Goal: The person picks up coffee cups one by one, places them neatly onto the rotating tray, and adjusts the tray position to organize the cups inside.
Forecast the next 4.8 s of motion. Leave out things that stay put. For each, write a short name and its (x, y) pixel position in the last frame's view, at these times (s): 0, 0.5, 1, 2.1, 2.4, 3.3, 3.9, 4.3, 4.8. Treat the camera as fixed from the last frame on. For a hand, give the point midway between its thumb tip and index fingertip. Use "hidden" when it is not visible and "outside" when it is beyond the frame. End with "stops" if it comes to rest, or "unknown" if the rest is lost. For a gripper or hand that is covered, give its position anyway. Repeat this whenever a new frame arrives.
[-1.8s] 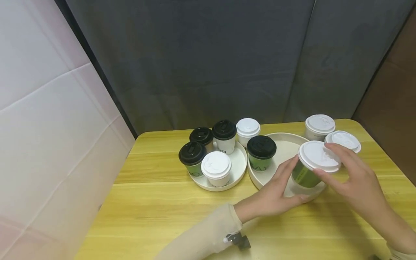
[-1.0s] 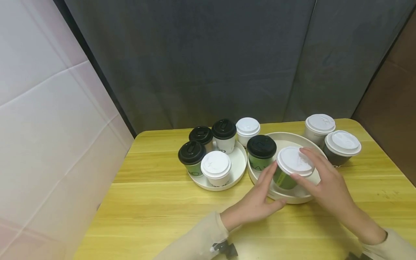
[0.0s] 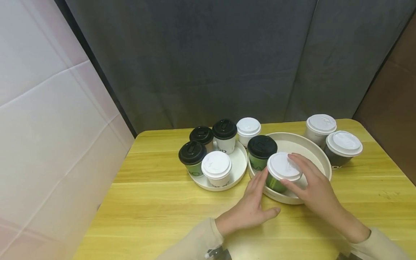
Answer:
green coffee cup with white lid: (282, 172) (281, 173) (281, 174) (281, 174) (281, 174) (281, 174) (281, 174) (278, 173) (272, 169)
left hand: (264, 186) (262, 189) (261, 190) (255, 182) (272, 191) (303, 221) (303, 222) (299, 223) (290, 221)
right hand: (275, 168) (275, 171) (273, 171) (292, 169) (304, 177) (311, 193) (310, 195) unknown

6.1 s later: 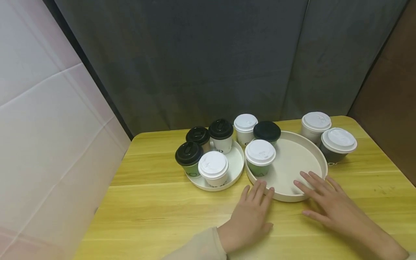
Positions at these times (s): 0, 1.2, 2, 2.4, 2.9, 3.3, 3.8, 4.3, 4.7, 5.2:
left hand: (263, 205) (247, 191) (251, 191) (268, 192) (290, 181) (302, 169) (314, 160) (313, 153) (315, 155) (317, 156)
right hand: (288, 196) (277, 203) (278, 199) (292, 183) (312, 163) (323, 151) (328, 140) (326, 137) stops

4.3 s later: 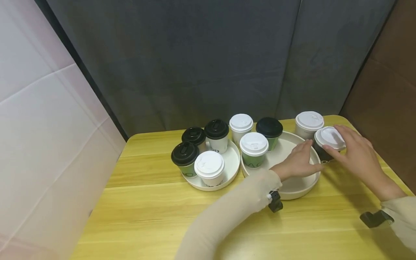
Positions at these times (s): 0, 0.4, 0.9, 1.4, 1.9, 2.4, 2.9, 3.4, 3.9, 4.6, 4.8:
black coffee cup with white lid: (328, 144) (328, 144) (328, 143) (332, 143) (336, 141) (334, 141) (323, 146) (311, 153) (298, 160) (286, 165) (284, 165)
left hand: (307, 152) (309, 153) (311, 154) (314, 154) (315, 152) (314, 151) (307, 155) (296, 162) (282, 171) (271, 178) (269, 179)
right hand: (319, 136) (318, 135) (318, 135) (321, 135) (326, 131) (324, 131) (315, 137) (302, 145) (288, 153) (276, 159) (274, 160)

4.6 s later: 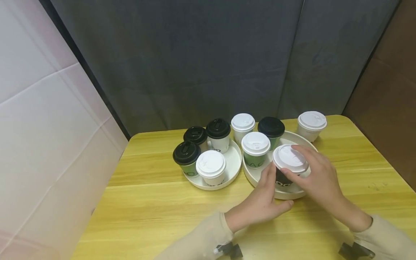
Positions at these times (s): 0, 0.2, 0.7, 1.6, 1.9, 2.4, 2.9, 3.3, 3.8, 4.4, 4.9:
black coffee cup with white lid: (288, 165) (285, 165) (281, 166) (277, 170) stops
left hand: (272, 178) (270, 179) (266, 180) (261, 184) (259, 185) unknown
right hand: (277, 159) (275, 160) (270, 161) (265, 165) (264, 165) (261, 167) (262, 168) (276, 169) (294, 176) (302, 184) (303, 186)

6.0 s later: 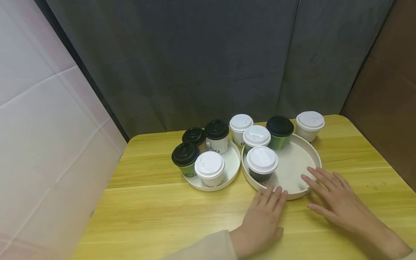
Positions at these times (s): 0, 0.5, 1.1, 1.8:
green coffee cup with white lid: (257, 141) (259, 137) (263, 135) (268, 133)
black coffee cup with white lid: (262, 164) (258, 160) (255, 156) (254, 152)
green coffee cup with black lid: (279, 133) (284, 133) (290, 135) (296, 137)
left hand: (275, 209) (266, 205) (253, 198) (245, 192)
right hand: (295, 190) (292, 192) (286, 195) (278, 199)

